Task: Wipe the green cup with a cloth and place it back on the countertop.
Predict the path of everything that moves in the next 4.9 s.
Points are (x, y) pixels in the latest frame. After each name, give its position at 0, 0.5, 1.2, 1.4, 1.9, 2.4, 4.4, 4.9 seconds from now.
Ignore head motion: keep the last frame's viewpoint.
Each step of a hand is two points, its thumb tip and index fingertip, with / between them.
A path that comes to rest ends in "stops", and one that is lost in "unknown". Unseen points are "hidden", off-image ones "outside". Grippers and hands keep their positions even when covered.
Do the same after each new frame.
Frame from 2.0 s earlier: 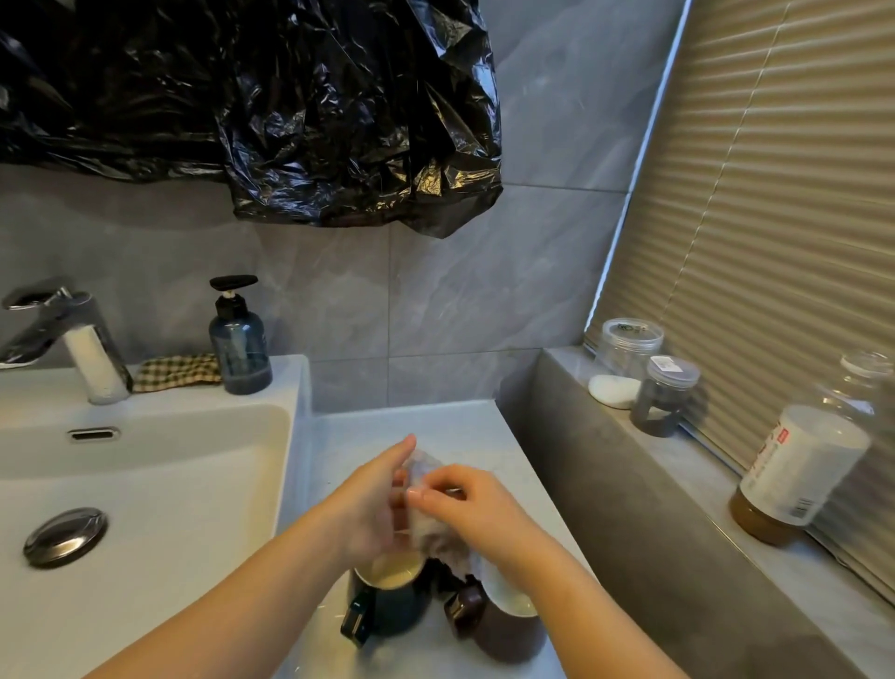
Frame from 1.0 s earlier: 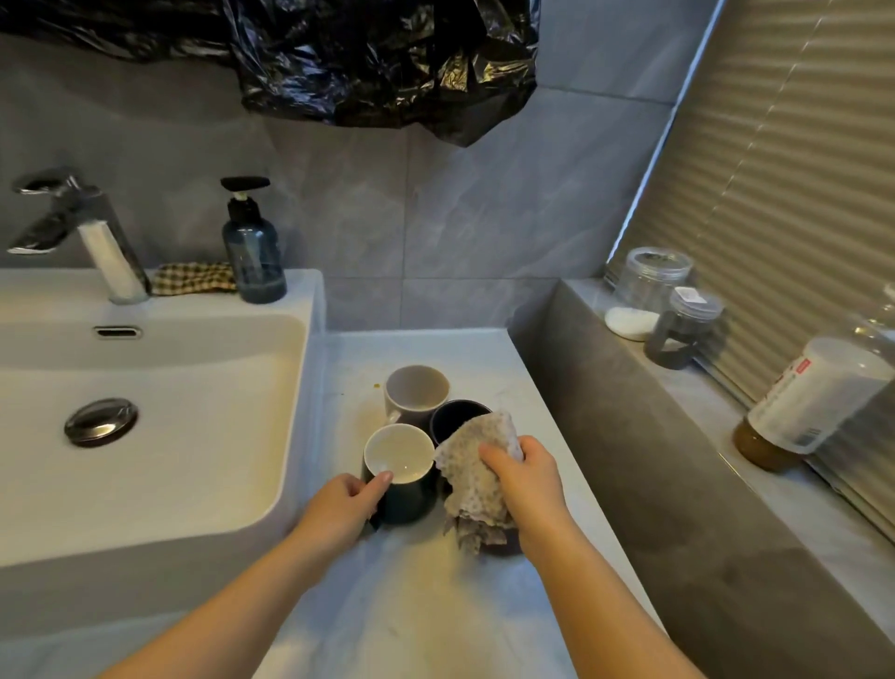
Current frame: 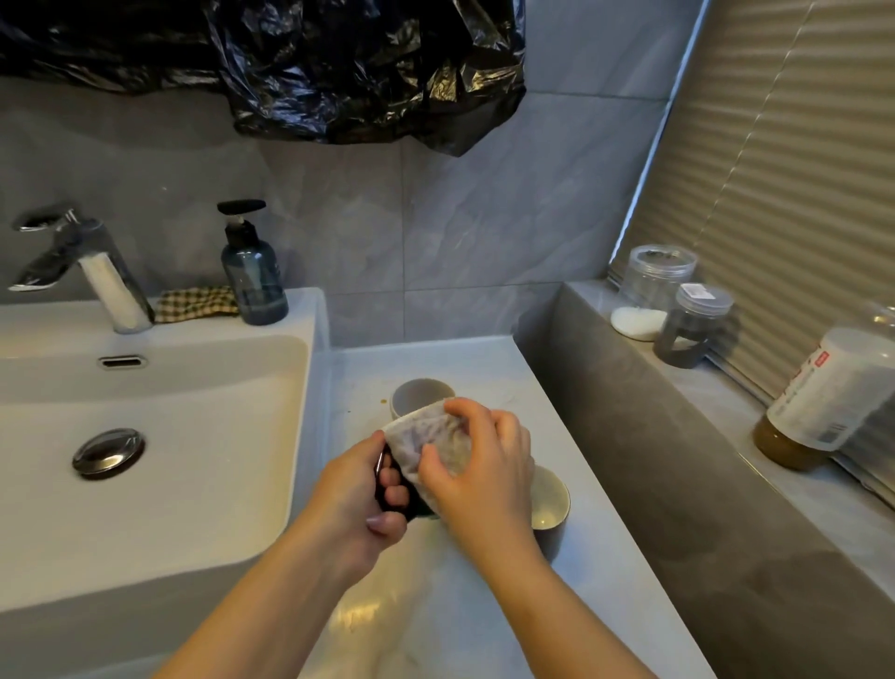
speckled grey cloth: (427, 441) (432, 401) (449, 387) (473, 407) (477, 409) (465, 420) hidden hidden
dark green mug: (410, 487) (420, 453) (427, 408) (439, 414) (435, 406) (431, 410) hidden (427, 486)
left hand: (395, 434)/(387, 459) (412, 412)/(411, 429) (415, 394)/(421, 410) (418, 396)/(415, 420) (397, 381)/(392, 412) (397, 384)/(385, 413) unknown
right hand: (431, 441)/(441, 396) (447, 394)/(449, 356) (448, 387)/(464, 341) (474, 369)/(483, 338) (494, 362)/(463, 357) (474, 361)/(460, 356) unknown

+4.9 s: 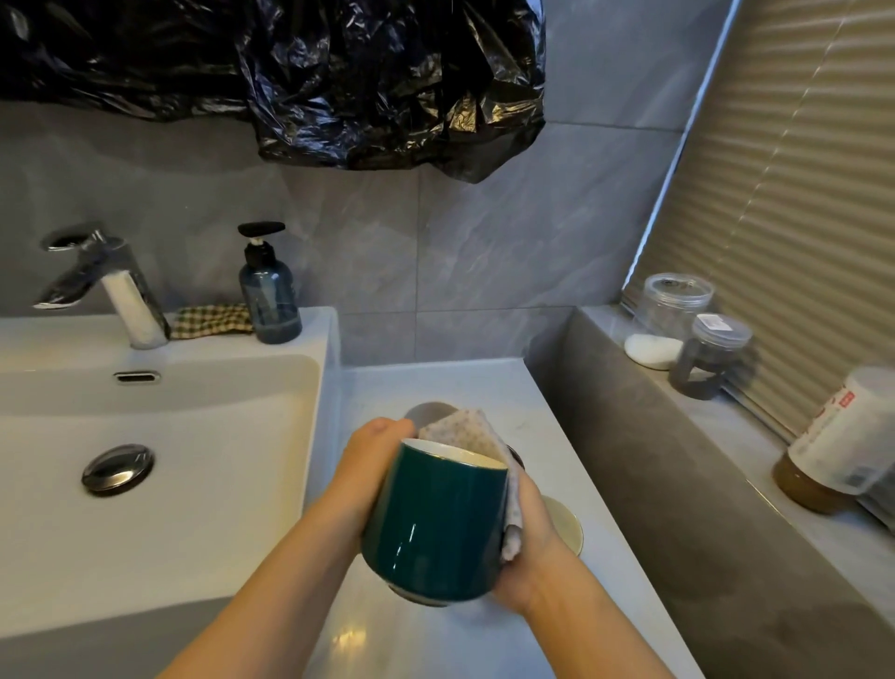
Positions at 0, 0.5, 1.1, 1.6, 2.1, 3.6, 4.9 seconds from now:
speckled grey cloth: hidden (499, 479) (528, 517) (513, 535) (497, 520) (471, 502) (472, 487)
dark green mug: (438, 521) (437, 477) (482, 472) (467, 486) (444, 448) (428, 517) (430, 480)
left hand: (405, 434)/(407, 443) (391, 426)/(390, 443) (409, 420)/(427, 478) (428, 459)/(417, 495) (397, 431)/(395, 468) (442, 449)/(443, 450) (424, 460)/(439, 426)

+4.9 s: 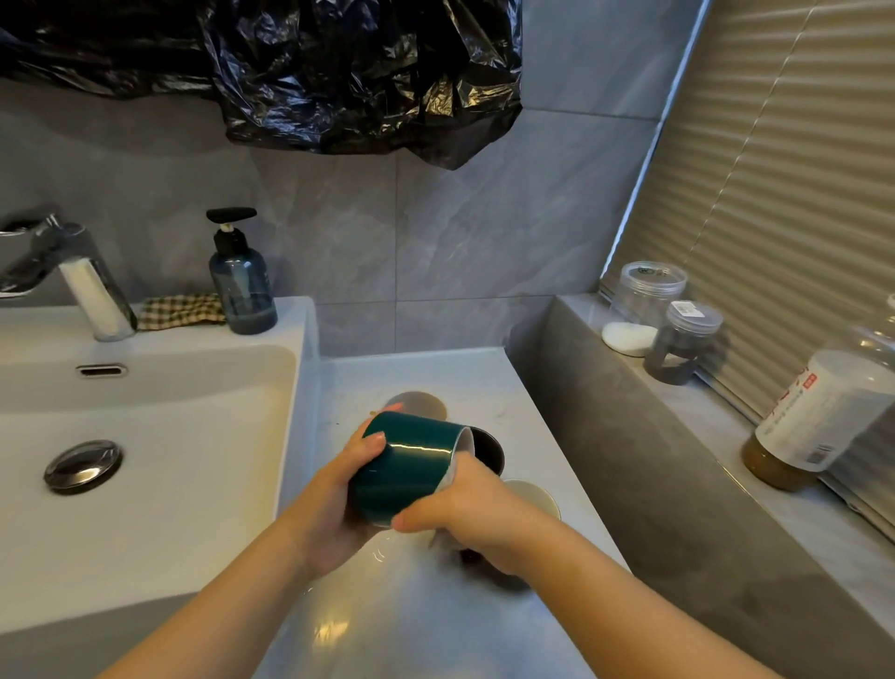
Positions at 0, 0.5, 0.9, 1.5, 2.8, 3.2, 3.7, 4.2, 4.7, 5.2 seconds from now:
speckled grey cloth: (450, 473) (462, 496) (474, 478) (458, 455) (405, 459) (467, 465) (426, 529) (454, 483) (439, 471) (453, 472)
dark green mug: (408, 468) (399, 496) (396, 496) (376, 501) (376, 469) (382, 495) (386, 484) (380, 452) (397, 457) (408, 454)
left hand: (402, 448)/(418, 414) (403, 445)/(415, 461) (399, 441)/(409, 460) (380, 444)/(410, 472) (364, 416)/(392, 443) (387, 440)/(413, 472) (390, 437)/(404, 441) (360, 410)/(379, 410) (420, 453)/(404, 397) (435, 474)/(424, 398)
right hand: (394, 519)/(387, 479) (401, 581)/(386, 516) (430, 554)/(407, 498) (374, 580)/(373, 477) (359, 577)/(397, 527) (366, 591)/(367, 456) (394, 458)/(361, 458) (467, 433)/(419, 421) (461, 393)/(452, 387) (446, 405)/(429, 414)

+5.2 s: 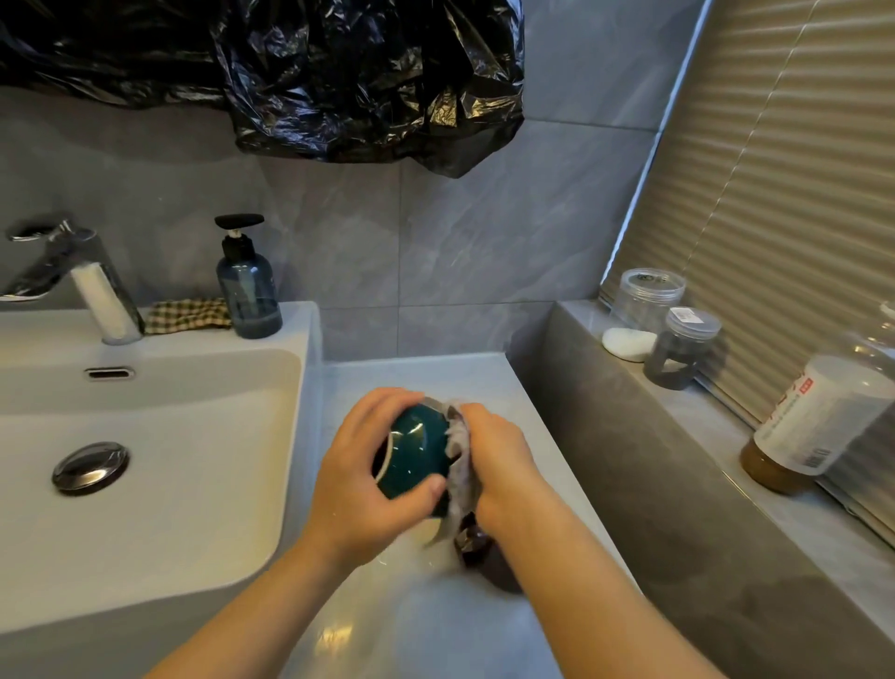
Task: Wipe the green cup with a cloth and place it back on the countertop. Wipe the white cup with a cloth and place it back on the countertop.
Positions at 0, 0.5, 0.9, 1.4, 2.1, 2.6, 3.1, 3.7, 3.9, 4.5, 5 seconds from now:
speckled grey cloth: (457, 473) (452, 470) (468, 460) (485, 475) (473, 490) (515, 429) (456, 480) (476, 421) (465, 386) (431, 372) (445, 377)
dark green mug: (414, 455) (411, 445) (427, 457) (434, 468) (448, 469) (421, 447) (437, 422) (428, 370) (388, 345) (352, 354) (352, 354)
left hand: (440, 474)/(430, 400) (440, 453)/(433, 406) (424, 415)/(423, 394) (420, 423)/(431, 395) (464, 493)/(458, 471) (392, 413)/(405, 431) (371, 371)/(422, 420) (386, 352)/(393, 369) (364, 342)/(373, 351) (346, 359)/(359, 367) (351, 375)/(349, 374)
right hand: (450, 408)/(433, 416) (469, 419)/(470, 399) (492, 397)/(495, 386) (471, 392)/(463, 371) (472, 415)/(477, 399) (555, 384)/(596, 368) (467, 426)/(429, 422) (491, 372)/(514, 372) (460, 351)/(470, 356) (428, 352)/(426, 353) (436, 353)/(437, 352)

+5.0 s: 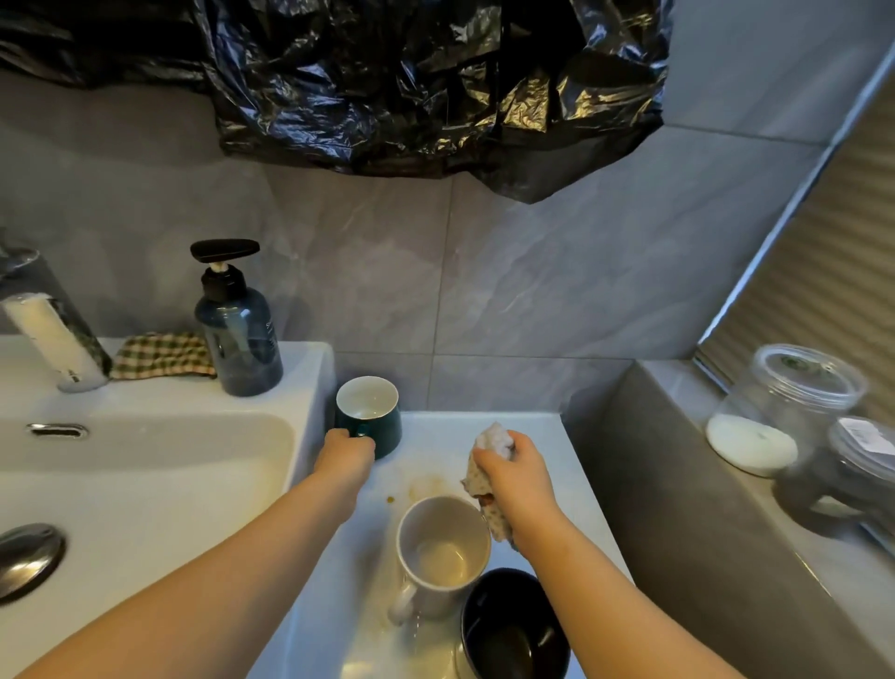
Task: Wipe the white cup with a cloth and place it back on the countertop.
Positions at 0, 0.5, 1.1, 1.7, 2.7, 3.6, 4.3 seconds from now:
speckled grey cloth: (487, 476) (535, 547) (519, 604) (168, 650) outside (21, 605) (89, 593)
off-white mug: (442, 554) (445, 577) (381, 553) outside outside outside outside
left hand: (363, 446)/(362, 442) (429, 595)/(424, 607) (358, 525)/(358, 565) outside (3, 586)/outside (16, 616)/outside (5, 604)/outside
right hand: (476, 441)/(478, 436) (523, 510)/(532, 481) (518, 554)/(557, 496) (214, 561)/(182, 550) (59, 591)/(84, 545) outside/(40, 526) (73, 562)/(126, 489)

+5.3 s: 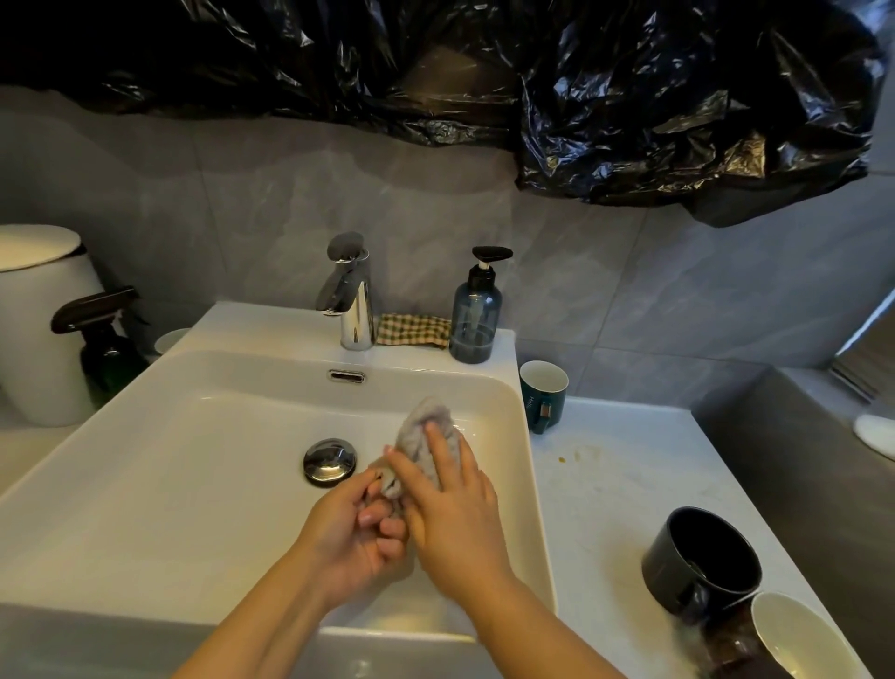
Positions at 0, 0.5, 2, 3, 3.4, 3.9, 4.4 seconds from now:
speckled grey cloth: (420, 441) (461, 494) (429, 481) (467, 538) (450, 510) (439, 469) (476, 497)
off-white mug: (394, 480) (426, 495) (408, 481) (436, 485) (425, 477) (411, 475) (436, 483)
left hand: (386, 465)/(372, 496) (395, 471)/(377, 505) (392, 454)/(403, 475) (381, 469)/(396, 471) (449, 448)/(412, 433) (424, 444)/(410, 435) (435, 456)/(424, 443)
right hand: (402, 484)/(391, 429) (454, 440)/(457, 423) (425, 452)/(440, 407) (480, 438)/(434, 458) (458, 440)/(467, 408) (445, 434)/(458, 402) (477, 431)/(434, 438)

